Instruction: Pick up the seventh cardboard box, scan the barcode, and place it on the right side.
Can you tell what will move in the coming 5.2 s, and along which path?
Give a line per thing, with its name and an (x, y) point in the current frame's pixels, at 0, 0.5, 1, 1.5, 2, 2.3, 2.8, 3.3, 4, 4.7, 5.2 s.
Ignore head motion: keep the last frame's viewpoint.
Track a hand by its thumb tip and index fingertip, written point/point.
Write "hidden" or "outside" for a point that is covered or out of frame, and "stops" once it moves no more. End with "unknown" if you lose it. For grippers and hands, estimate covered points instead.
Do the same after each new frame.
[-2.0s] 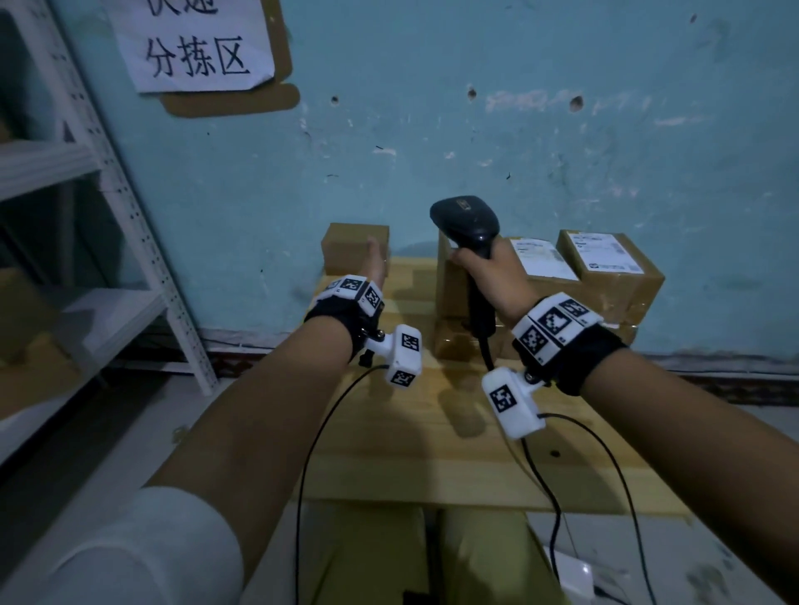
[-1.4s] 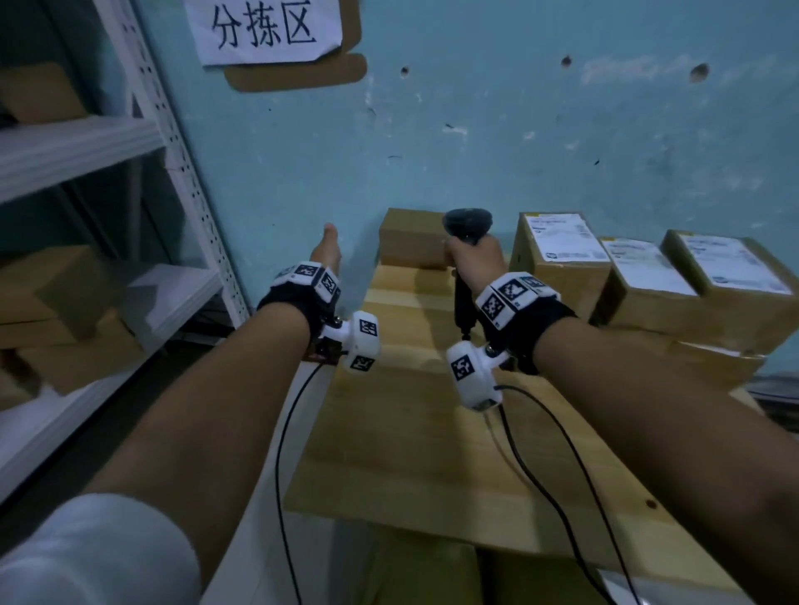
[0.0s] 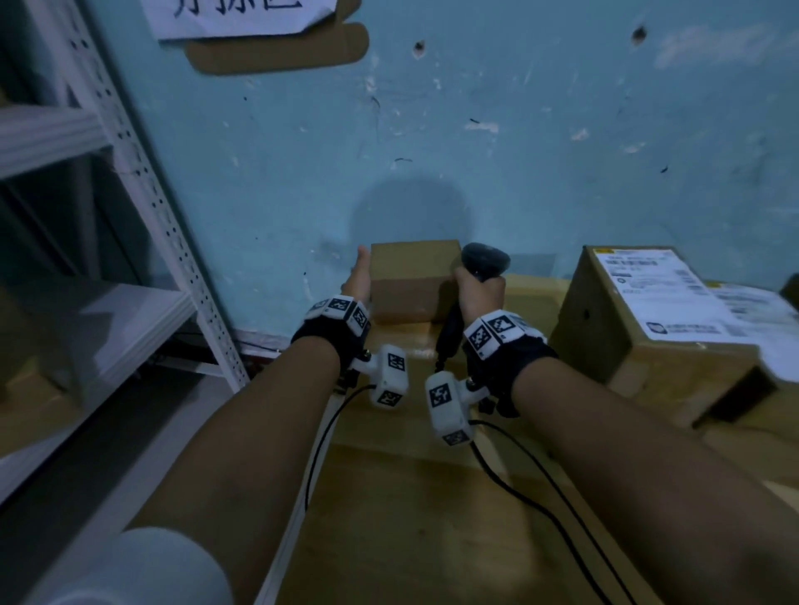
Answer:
black barcode scanner: (468, 296) (494, 358) (530, 439) (543, 429) (514, 438) (541, 429) (545, 423) (520, 421) (522, 415) (513, 436) (505, 440)
small cardboard box: (415, 281) (418, 317) (415, 393) (411, 398) (421, 386) (404, 359) (417, 380) (393, 393) (395, 390) (400, 394) (393, 375)
left hand: (367, 239)/(369, 276) (350, 255)/(351, 288) (345, 341)/(325, 345) (408, 402)/(284, 337) (434, 436)/(347, 361) (366, 401)/(344, 375) (362, 418)/(368, 414) (426, 454)/(320, 375) (377, 390)/(299, 360) (376, 390)/(319, 359) (439, 423)/(321, 363)
right hand: (457, 275)/(476, 278) (471, 335)/(480, 348) (506, 425)/(498, 402) (513, 413)/(507, 402) (481, 416)/(482, 421) (506, 404)/(515, 410) (506, 406)/(505, 399) (490, 407)/(483, 384) (494, 409)/(482, 379) (471, 433)/(466, 388) (458, 453)/(453, 396)

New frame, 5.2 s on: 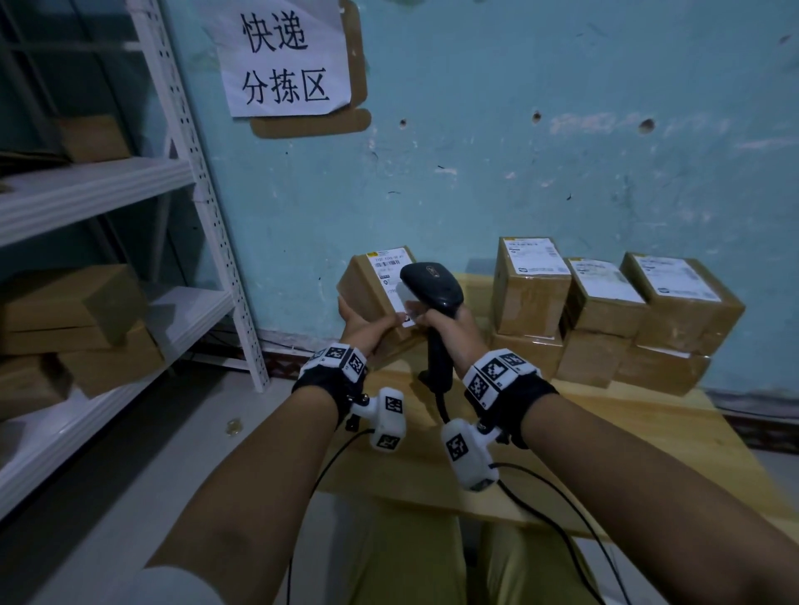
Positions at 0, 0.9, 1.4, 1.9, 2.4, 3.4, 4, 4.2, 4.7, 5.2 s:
black barcode scanner: (436, 316) (442, 320) (443, 331) (450, 344) (450, 343) (463, 342) (461, 343) (457, 346) (461, 343) (471, 341)
small cardboard box: (382, 299) (393, 308) (396, 320) (411, 321) (413, 324) (412, 320) (411, 320) (411, 319) (411, 320) (421, 322)
left hand: (406, 320)/(341, 300) (398, 347)/(357, 311) (399, 358)/(360, 320) (398, 362)/(378, 315) (403, 363)/(381, 310) (407, 356)/(377, 310) (408, 355)/(376, 309) (407, 355)/(377, 309) (406, 358)/(379, 311) (406, 318)/(407, 332)
right hand: (411, 315)/(412, 300) (423, 316)/(423, 316) (421, 324)/(424, 324) (423, 330)/(431, 336) (426, 335)/(440, 343) (440, 333)/(456, 344) (435, 336)/(449, 348) (429, 340)/(441, 350) (436, 335)/(437, 341) (448, 330)/(448, 320)

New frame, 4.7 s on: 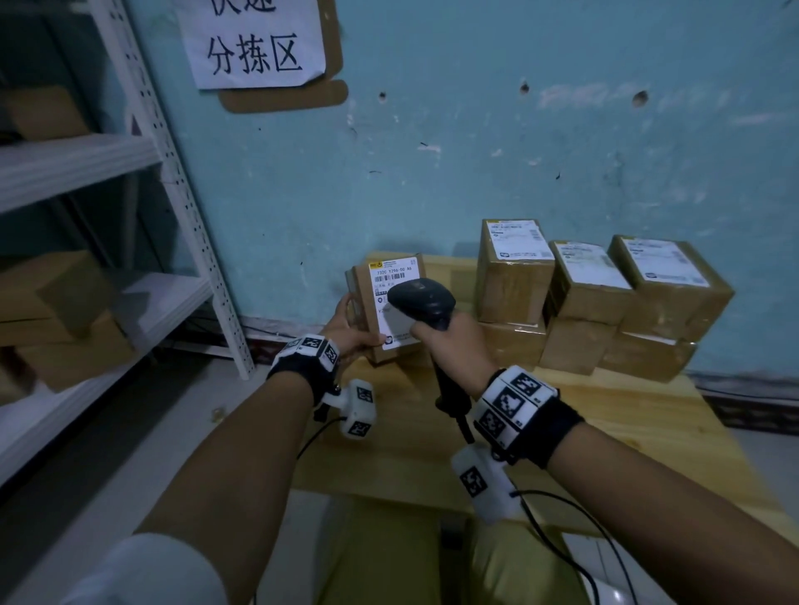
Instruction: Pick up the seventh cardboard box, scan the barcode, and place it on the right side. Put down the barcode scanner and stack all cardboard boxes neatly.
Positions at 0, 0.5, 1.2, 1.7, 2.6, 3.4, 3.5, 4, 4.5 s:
black barcode scanner: (436, 334) (448, 331) (460, 336) (450, 333) (423, 384) (423, 390) (420, 393) (430, 406) (431, 397)
small cardboard box: (388, 308) (398, 311) (428, 313) stops
left hand: (382, 348)/(355, 299) (382, 306)/(384, 322) (412, 303)/(422, 315) (393, 288)/(378, 290) (426, 362)/(404, 343) (392, 358)/(394, 362) (391, 360)/(391, 363) (404, 373)/(407, 374) (414, 364)/(403, 359)
right hand: (409, 326)/(411, 332) (423, 320)/(425, 308) (437, 328)/(440, 328) (428, 337)/(440, 322) (433, 422)/(442, 375) (600, 470)/(625, 481) (625, 478)/(659, 496) (637, 441)/(658, 456) (629, 428)/(630, 438)

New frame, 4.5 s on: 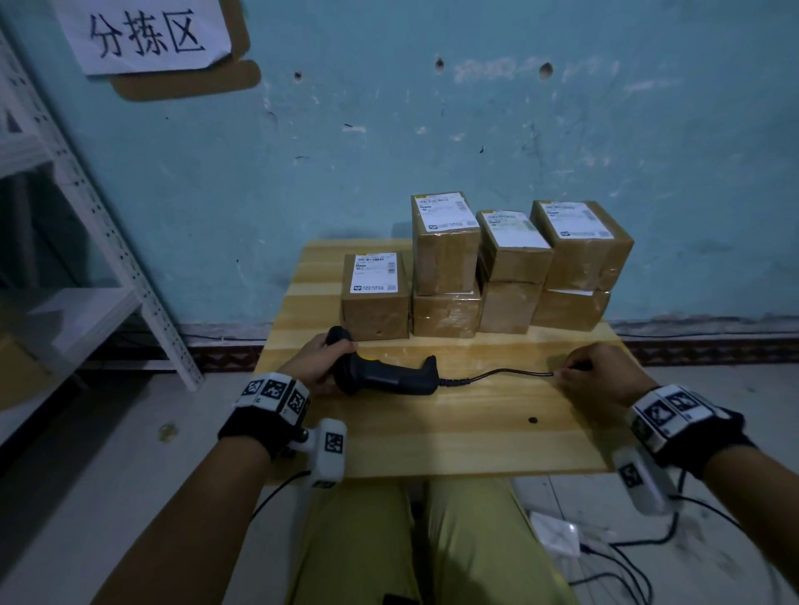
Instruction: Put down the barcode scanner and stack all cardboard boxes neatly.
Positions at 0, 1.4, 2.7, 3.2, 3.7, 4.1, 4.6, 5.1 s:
tall cardboard box: (446, 242) (446, 242) (377, 179) (316, 229) stops
left hand: (356, 343)/(347, 341) (352, 332)/(317, 328) (358, 137)/(371, 164) (293, 190)/(303, 203) (301, 216)/(298, 222) (302, 217)/(290, 215) (295, 205)/(264, 204) (324, 244)/(320, 267)
right hand: (557, 373)/(559, 383) (502, 368)/(506, 359) (364, 120)/(369, 151) (298, 180)/(315, 201) (303, 197)/(303, 214) (306, 198)/(305, 207) (319, 188)/(310, 204) (374, 219)/(377, 237)

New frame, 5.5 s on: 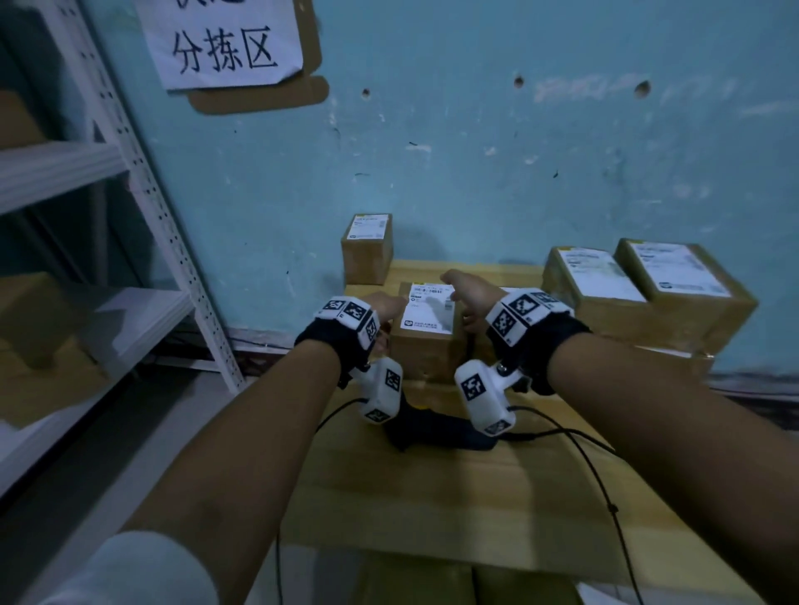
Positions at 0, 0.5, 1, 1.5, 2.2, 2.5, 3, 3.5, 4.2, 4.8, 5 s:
small cardboard box: (426, 329) (427, 291) (419, 285) (416, 265) (413, 252) stops
wide cardboard box: (684, 293) (684, 293) (684, 293) (684, 293) (684, 293) (684, 293) (684, 293) (684, 293) (648, 292) (578, 161) (484, 175)
left hand: (411, 299)/(399, 320) (414, 284)/(402, 283) (402, 303)/(402, 283) (391, 283)/(405, 260) (389, 280)/(395, 265) (391, 284)/(403, 273) (439, 260)/(449, 251) (610, 259)/(608, 245) (661, 271)/(659, 273) (574, 151)/(584, 141) (474, 162)/(479, 157)
right hand: (440, 278)/(444, 291) (429, 272)/(434, 273) (427, 277)/(432, 280) (423, 258)/(419, 260) (411, 246)/(411, 251) (409, 240)/(416, 247) (462, 221)/(463, 234) (659, 222)/(653, 230) (712, 285)/(715, 302) (611, 133)/(607, 153) (493, 140)/(499, 165)

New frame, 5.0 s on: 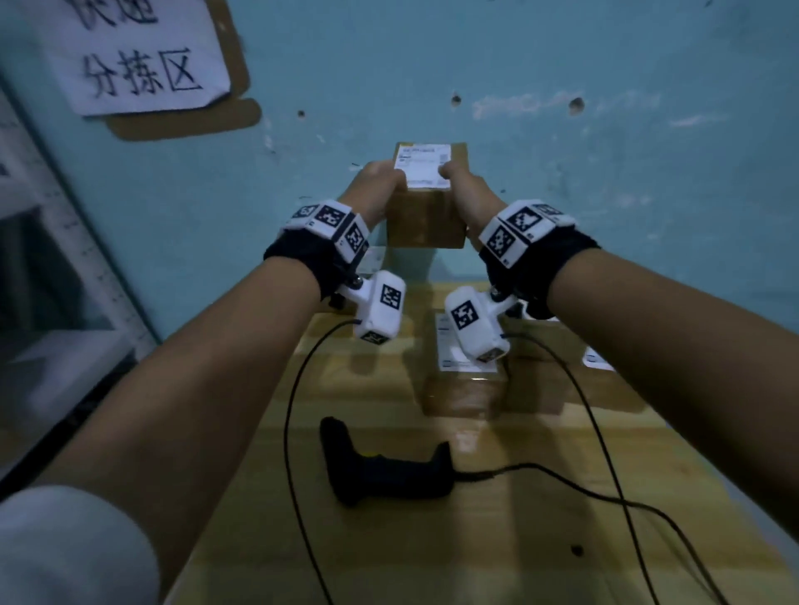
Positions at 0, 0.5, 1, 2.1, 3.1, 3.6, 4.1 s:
wide cardboard box: (427, 195) (313, 224) (305, 233) stops
flat cardboard box: hidden hidden hidden (536, 311) (381, 235) (374, 253) (361, 249)
left hand: (404, 187)/(413, 180) (282, 219)/(288, 212) (281, 234)/(276, 227) (535, 298)/(538, 308) (362, 249)/(358, 233) (354, 264)/(346, 252) (336, 275)/(339, 262)
right hand: (423, 164)/(438, 186) (307, 213)/(323, 221) (311, 225)/(333, 228) (542, 280)/(551, 293) (373, 234)/(385, 235) (384, 259)/(391, 257) (374, 259)/(376, 251)

